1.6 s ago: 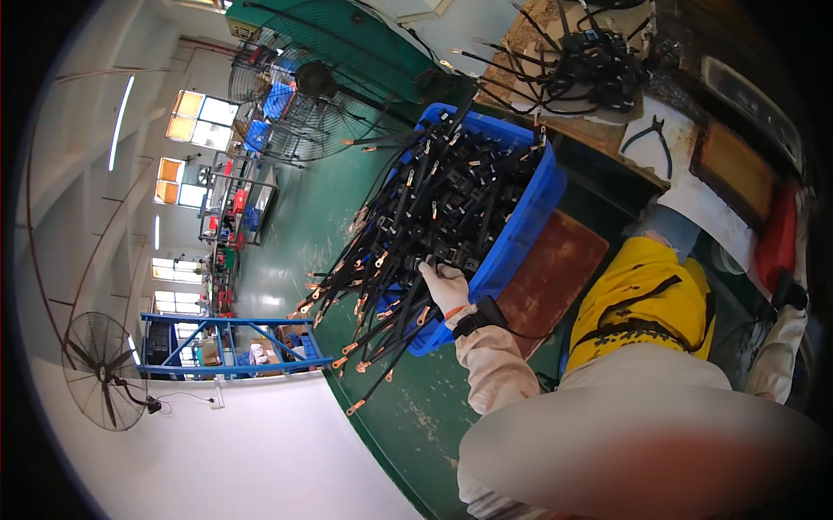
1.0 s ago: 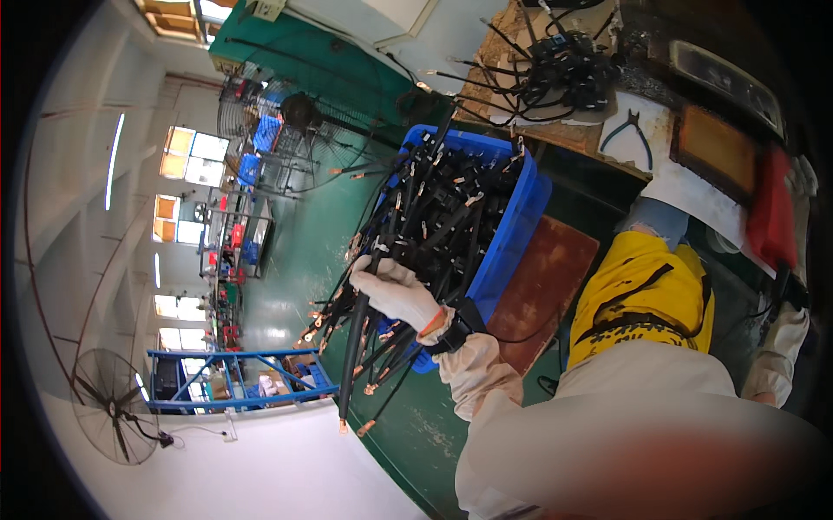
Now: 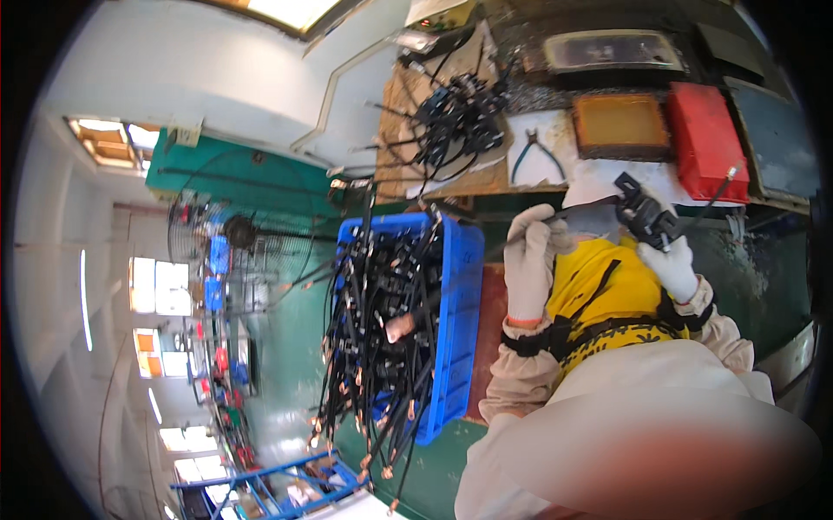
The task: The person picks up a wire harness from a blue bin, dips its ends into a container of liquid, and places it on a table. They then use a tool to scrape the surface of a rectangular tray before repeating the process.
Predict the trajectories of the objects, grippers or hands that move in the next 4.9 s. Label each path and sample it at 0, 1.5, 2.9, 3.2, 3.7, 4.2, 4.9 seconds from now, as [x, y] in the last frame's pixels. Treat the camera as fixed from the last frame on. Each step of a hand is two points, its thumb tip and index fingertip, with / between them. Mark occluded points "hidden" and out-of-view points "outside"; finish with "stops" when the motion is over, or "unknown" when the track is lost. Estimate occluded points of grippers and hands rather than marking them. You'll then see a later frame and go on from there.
black wire harness with connector block and ring terminals: [643, 214] [644, 262] [638, 249] [651, 230] [697, 176] [686, 183] [676, 178]
left hand: [534, 223]/[543, 210] [529, 216]/[535, 206] [568, 164]/[591, 181] [577, 175]/[597, 178] [562, 195]/[578, 187] [608, 207]/[610, 184] [599, 184]/[606, 184]
right hand: [637, 247]/[641, 208] [648, 291]/[642, 263] [661, 259]/[632, 232] [672, 246]/[643, 219] [704, 197]/[702, 172] [701, 187]/[693, 162] [687, 179]/[683, 173]

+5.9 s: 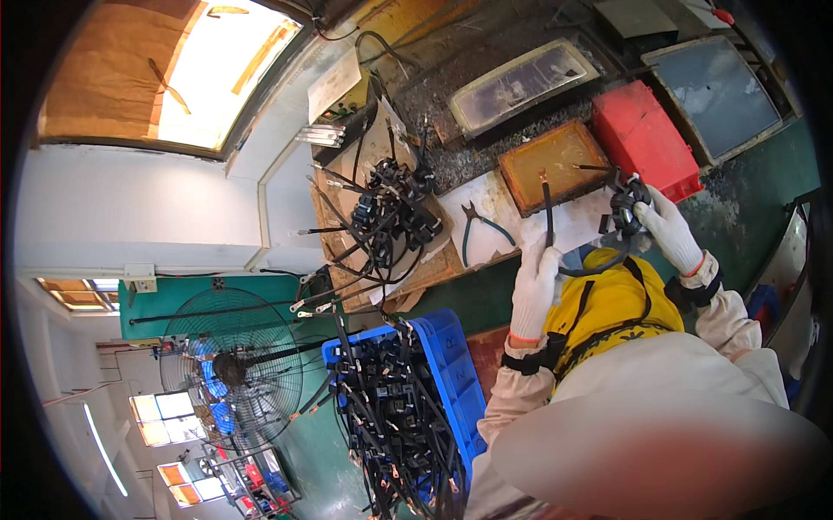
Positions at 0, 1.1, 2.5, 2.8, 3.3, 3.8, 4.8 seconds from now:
black wire harness with connector block and ring terminals: [627, 205] [604, 92] [592, 97] stops
left hand: [549, 252]/[553, 238] [548, 143]/[523, 128] [535, 139]/[528, 130] [532, 138]/[527, 131] [528, 135]/[526, 131] stops
right hand: [637, 203]/[630, 191] [617, 89]/[600, 83] [600, 87]/[594, 96] stops

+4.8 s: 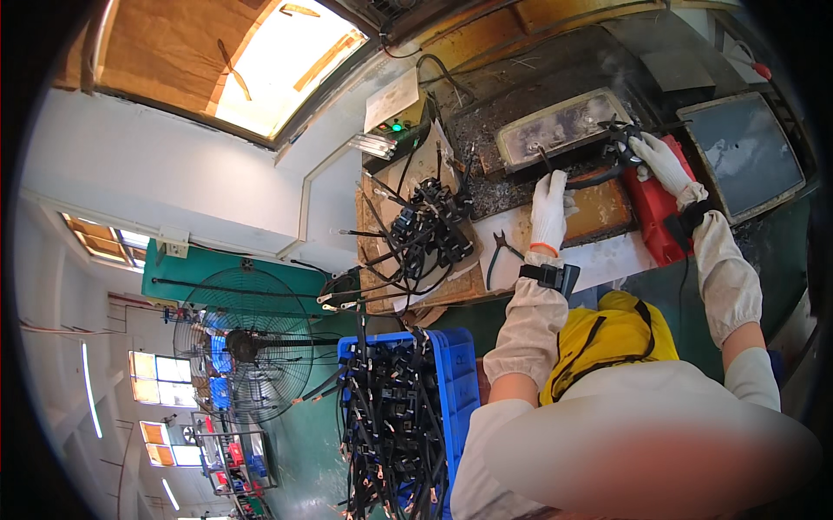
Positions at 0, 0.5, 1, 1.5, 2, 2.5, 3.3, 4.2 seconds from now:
black wire harness with connector block and ring terminals: [623, 146] [624, 144] [624, 145] [626, 146] [625, 146] [630, 146] [641, 160] [663, 157]
left hand: [559, 171]/[563, 174] [560, 172]/[562, 174] [559, 172]/[562, 175] [559, 172]/[562, 175] [557, 170]/[562, 175] [560, 174]/[564, 177] [567, 188]/[570, 188] [580, 160]/[565, 139]
right hand: [632, 139]/[628, 144] [632, 139]/[627, 143] [632, 139]/[627, 142] [632, 140]/[628, 142] [631, 139]/[628, 144] [638, 141]/[634, 141] [650, 155]/[646, 156] [666, 157]/[665, 140]

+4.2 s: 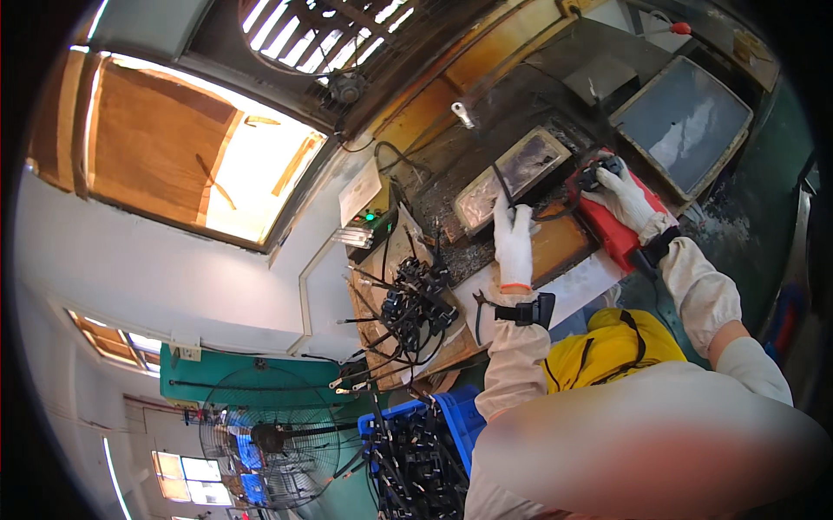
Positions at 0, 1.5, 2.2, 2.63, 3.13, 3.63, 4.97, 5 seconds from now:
black wire harness with connector block and ring terminals: [599, 173] [590, 179] [532, 204] [481, 256] [425, 303] [388, 304] [400, 298] [400, 298]
left hand: [523, 208]/[508, 192] [577, 188]/[567, 189] [520, 208]/[511, 211] [474, 262]/[467, 269] [418, 309]/[417, 314] [372, 305]/[370, 311] [387, 299]/[385, 302] [386, 299]/[384, 302]
right hand: [602, 171]/[599, 156] [589, 188]/[593, 165] [597, 173]/[594, 158] stops

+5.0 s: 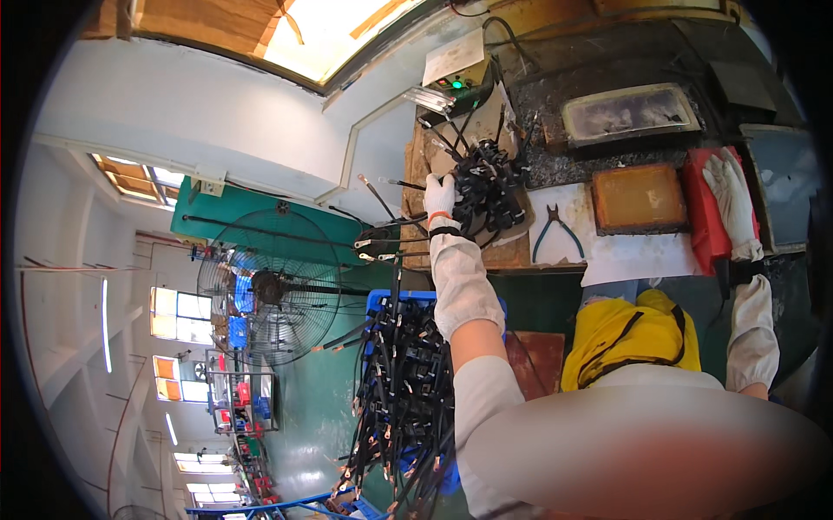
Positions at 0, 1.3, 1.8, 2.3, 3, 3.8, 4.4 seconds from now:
left hand: [448, 175]/[444, 178] [456, 182]/[443, 181] [449, 186]/[437, 182] [448, 184]/[437, 181] [445, 182]/[432, 180] [569, 224]/[563, 220] [571, 225]/[565, 224]

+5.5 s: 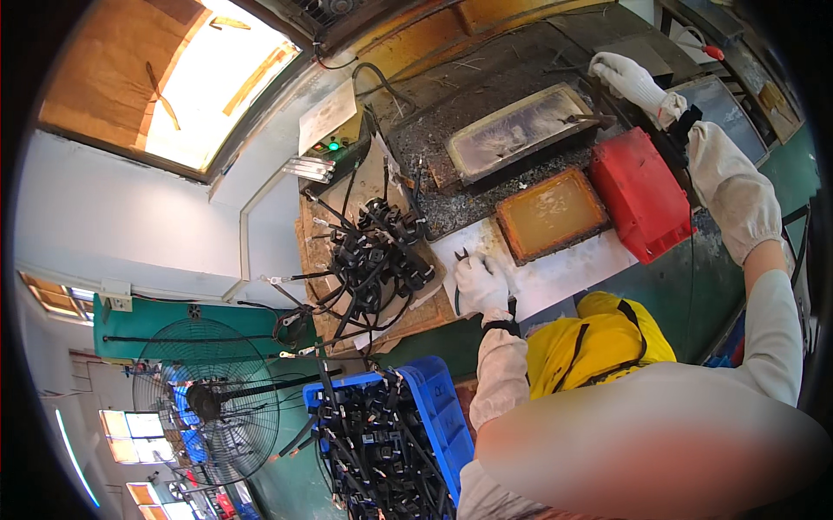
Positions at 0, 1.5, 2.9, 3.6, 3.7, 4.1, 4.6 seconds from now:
thin metal scraper: [584, 75] [503, 119] [561, 97] [522, 80] [508, 87] [499, 95] [557, 68]
right hand: [597, 68]/[595, 71] [507, 93]/[506, 96] [574, 75]/[570, 76] [551, 61]/[546, 61] [538, 70]/[533, 69] [525, 86]/[521, 80] [572, 60]/[571, 60]

